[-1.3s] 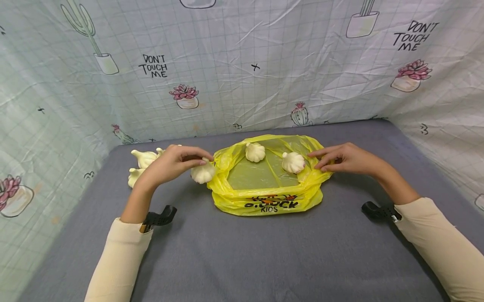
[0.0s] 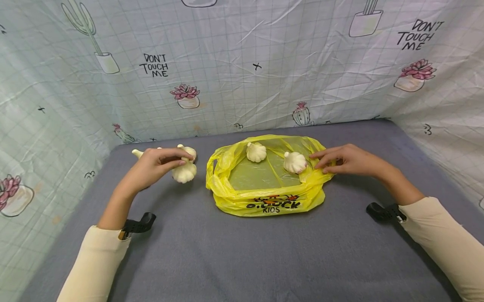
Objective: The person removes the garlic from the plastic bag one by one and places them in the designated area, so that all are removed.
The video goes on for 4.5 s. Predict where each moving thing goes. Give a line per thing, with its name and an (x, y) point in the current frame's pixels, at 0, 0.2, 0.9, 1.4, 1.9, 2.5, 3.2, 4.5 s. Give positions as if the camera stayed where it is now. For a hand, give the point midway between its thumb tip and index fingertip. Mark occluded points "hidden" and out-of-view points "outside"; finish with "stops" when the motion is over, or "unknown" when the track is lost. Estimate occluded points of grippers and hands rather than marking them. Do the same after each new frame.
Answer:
white garlic bulb: (185, 171) (182, 171) (172, 169) (165, 170) (163, 173) stops
left hand: (187, 162) (184, 161) (173, 160) (166, 161) (163, 164) (161, 165) (166, 159) (207, 160)

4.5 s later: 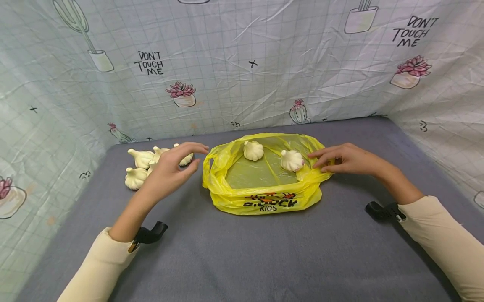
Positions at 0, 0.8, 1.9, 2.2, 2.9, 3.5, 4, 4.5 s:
left hand: (203, 158) (241, 156) (279, 144) (283, 144) (286, 152) (289, 156) (291, 156) (294, 158)

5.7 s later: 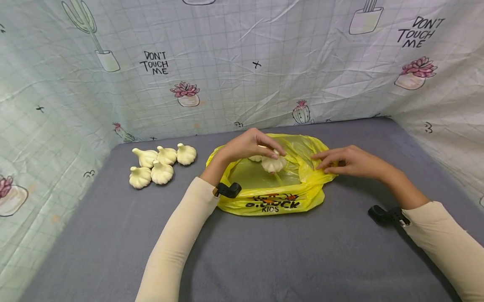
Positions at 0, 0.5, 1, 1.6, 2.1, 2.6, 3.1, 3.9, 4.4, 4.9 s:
white garlic bulb with purple tinge: (274, 163) (272, 164) (264, 164) (249, 163) (241, 162) (232, 161) (225, 160) (210, 163) (203, 163) (197, 165)
left hand: (280, 156) (278, 158) (271, 158) (252, 156) (245, 156) (236, 155) (227, 154) (210, 155) (203, 156) (198, 158)

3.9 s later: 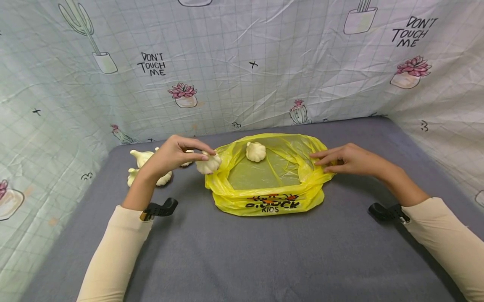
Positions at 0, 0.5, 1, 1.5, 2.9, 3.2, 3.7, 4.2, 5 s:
white garlic bulb with purple tinge: (208, 163) (200, 163) (194, 165) (193, 166) (185, 171) stops
left hand: (208, 156) (201, 157) (195, 158) (192, 159) (185, 162) (185, 163) (185, 163) (182, 163) (187, 158)

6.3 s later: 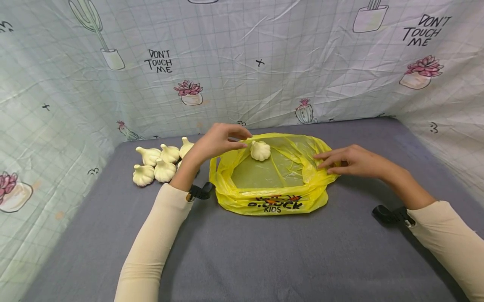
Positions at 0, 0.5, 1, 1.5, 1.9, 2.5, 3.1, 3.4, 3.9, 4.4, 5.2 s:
white garlic bulb: (260, 150) (260, 150) (261, 151) (262, 153) (263, 156) (266, 158) (267, 161) (267, 167) (266, 168) (266, 168) (259, 164)
left hand: (248, 142) (258, 137) (260, 142) (258, 144) (265, 147) (274, 149) (276, 151) (275, 156) (275, 154) (276, 163) (268, 159)

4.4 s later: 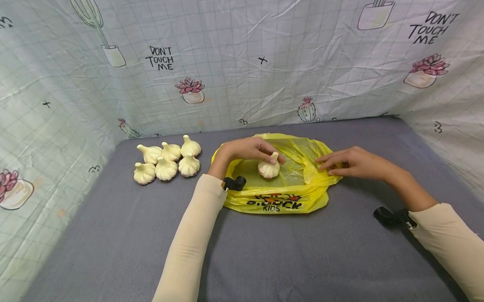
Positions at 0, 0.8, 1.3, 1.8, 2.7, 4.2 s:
white garlic bulb: (268, 167) (262, 163) (261, 163) (258, 165) (247, 155) (220, 162)
left hand: (278, 162) (270, 158) (269, 159) (268, 161) (254, 149) (225, 156)

